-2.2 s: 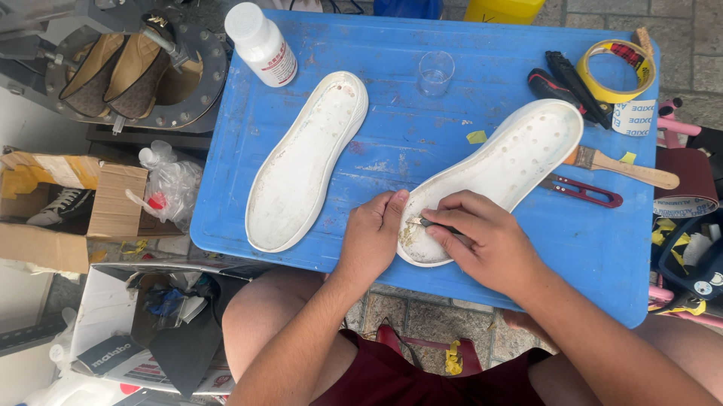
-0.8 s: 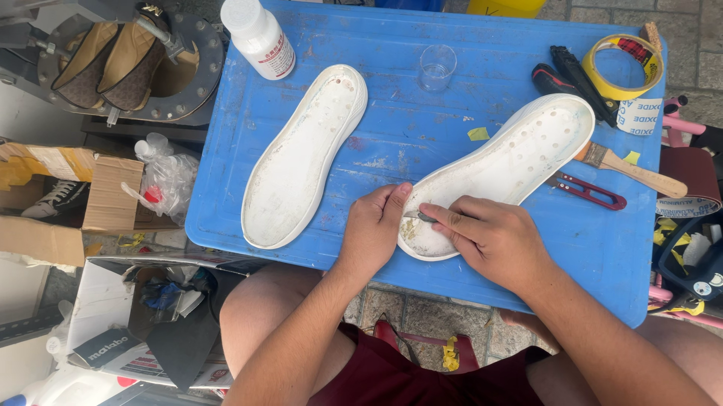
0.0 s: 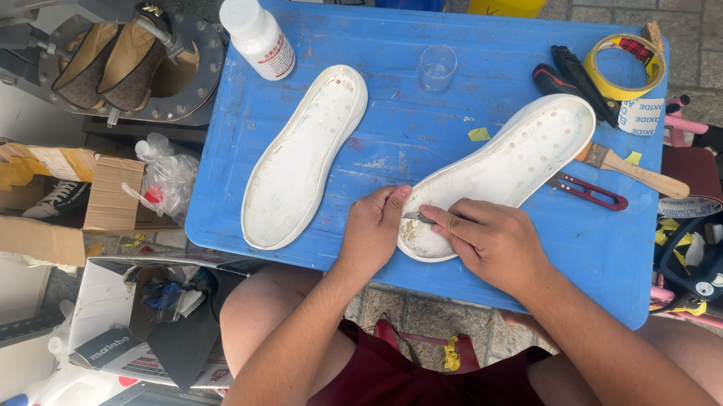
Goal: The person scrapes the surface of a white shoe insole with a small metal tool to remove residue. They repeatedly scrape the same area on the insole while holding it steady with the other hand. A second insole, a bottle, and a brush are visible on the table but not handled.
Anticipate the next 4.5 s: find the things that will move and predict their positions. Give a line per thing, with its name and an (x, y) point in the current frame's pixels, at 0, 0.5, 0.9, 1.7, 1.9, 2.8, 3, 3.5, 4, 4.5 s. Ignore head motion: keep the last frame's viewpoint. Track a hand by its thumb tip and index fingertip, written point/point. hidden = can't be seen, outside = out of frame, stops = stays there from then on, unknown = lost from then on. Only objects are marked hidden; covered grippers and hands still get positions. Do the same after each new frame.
small metal utility knife: (441, 222) (441, 224) (443, 223) (439, 221) (437, 233) (438, 223) (438, 234) (439, 223) (439, 229) (435, 237)

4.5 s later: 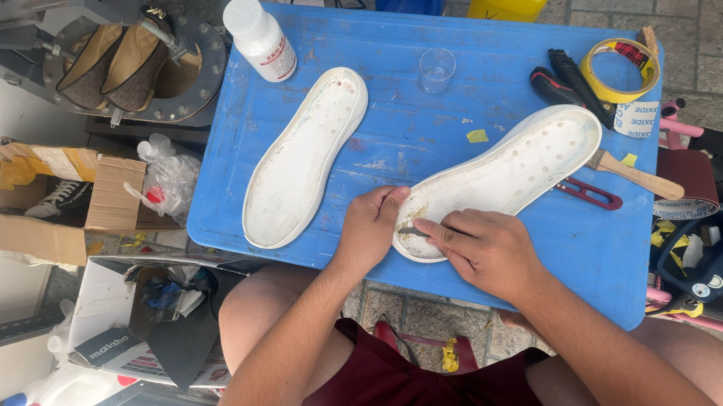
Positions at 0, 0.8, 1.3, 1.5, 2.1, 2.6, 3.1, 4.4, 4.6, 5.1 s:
white shoe insole with yellowish residue: (502, 179) (495, 178) (489, 177) (486, 177) (469, 192) (461, 191) (458, 188) (473, 172) (471, 173) (466, 179)
small metal utility knife: (435, 236) (443, 224) (450, 218) (452, 220) outside (708, 285) (708, 287) (427, 208) (428, 209) (409, 208)
left hand: (404, 189)/(410, 196) (403, 188)/(411, 200) (406, 239)/(398, 246) (398, 236)/(398, 235) (377, 231)/(383, 235) (380, 221)/(376, 238) (375, 214)/(374, 236) (367, 209)/(380, 221) (366, 210)/(380, 223) (356, 209)/(376, 217)
right hand: (433, 242)/(413, 222) (436, 232)/(423, 208) (441, 229)/(429, 199) (444, 228)/(431, 199) (704, 217)/(712, 183) (687, 294)/(686, 271) (686, 294)/(689, 271) (424, 217)/(413, 199) (430, 222)/(415, 202) (401, 220)/(394, 201)

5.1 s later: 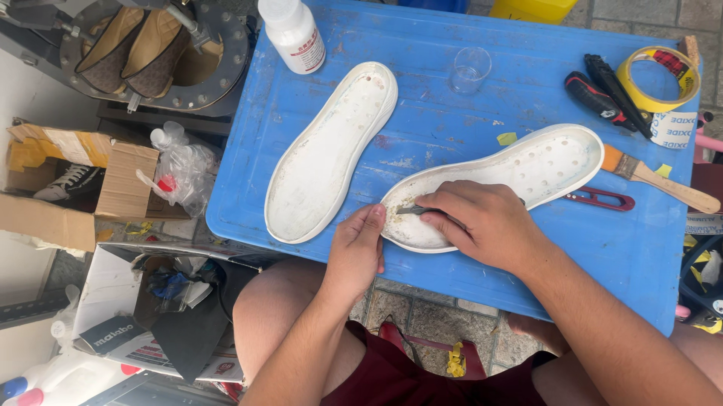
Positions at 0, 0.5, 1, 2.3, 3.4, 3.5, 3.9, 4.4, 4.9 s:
right hand: (427, 221)/(421, 201) (420, 226)/(420, 209) stops

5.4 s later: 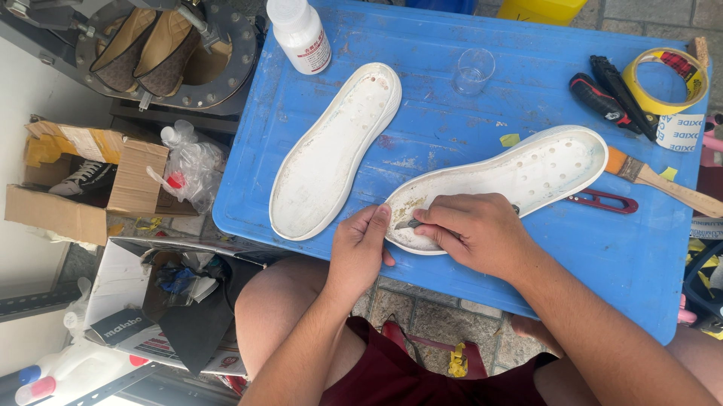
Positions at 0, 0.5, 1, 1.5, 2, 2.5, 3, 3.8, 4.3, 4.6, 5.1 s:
white shoe insole with yellowish residue: (497, 186) (496, 186) (495, 188) (490, 190) (479, 200) (497, 276) (526, 285) (502, 279) (522, 267) (539, 198) (509, 176)
small metal utility knife: (434, 221) (434, 216) (433, 223) (432, 222) (572, 174) (606, 227) (545, 225) (508, 232) (521, 238) (525, 188) (526, 183)
small dark red sandpaper piece: hidden hidden hidden hidden hidden hidden hidden hidden (340, 167) (336, 162) (330, 154)
left hand: (385, 207)/(402, 221) (384, 207)/(402, 219) (382, 207)/(401, 223) (382, 209)/(399, 226) (360, 197)/(380, 209) (374, 188)/(395, 201) (425, 178)/(419, 173) (475, 216)/(469, 215) (368, 150)/(361, 160) (338, 153)/(357, 124) (332, 155)/(323, 128)
right hand: (422, 229)/(417, 215) (420, 225)/(418, 210) (419, 234)/(418, 219) (419, 232)/(416, 216) (530, 184)/(557, 156) (551, 248)/(533, 206) (506, 234)/(497, 224) (494, 249)/(478, 209) (520, 243)/(471, 216) (513, 194)/(481, 192) (504, 197)/(502, 168)

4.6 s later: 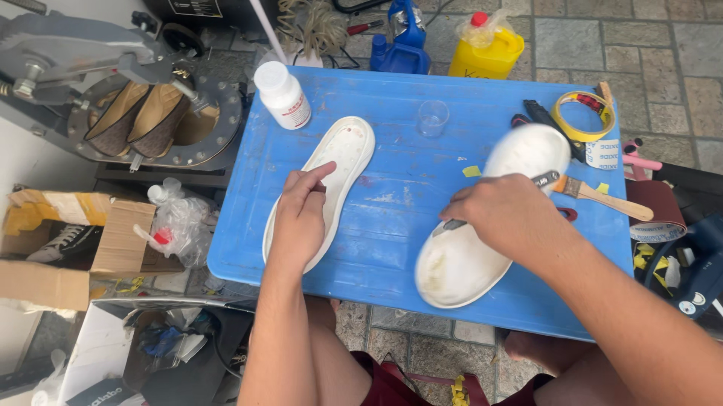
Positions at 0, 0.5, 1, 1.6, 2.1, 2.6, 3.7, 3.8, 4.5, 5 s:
white shoe insole with yellowish residue: (493, 218) (466, 201) (463, 197) (454, 187) (451, 203) (449, 210) (458, 211) stops
small metal utility knife: (480, 210) (480, 206) (485, 229) (460, 227) (429, 226) (414, 228) (410, 234) stops
small dark red sandpaper piece: (317, 200) (311, 194) (305, 191) stops
left hand: (319, 192)/(334, 166) (313, 195)/(304, 172) (377, 207)/(373, 223) (394, 238)/(387, 215) (365, 224)/(377, 213) (362, 222)/(379, 221) (363, 221)/(380, 229) stops
right hand: (471, 216)/(445, 217) (463, 219)/(459, 195) (477, 241)/(471, 222) (452, 238)/(442, 220) (421, 235)/(408, 219) (405, 238)/(397, 219) (399, 244)/(397, 231) stops

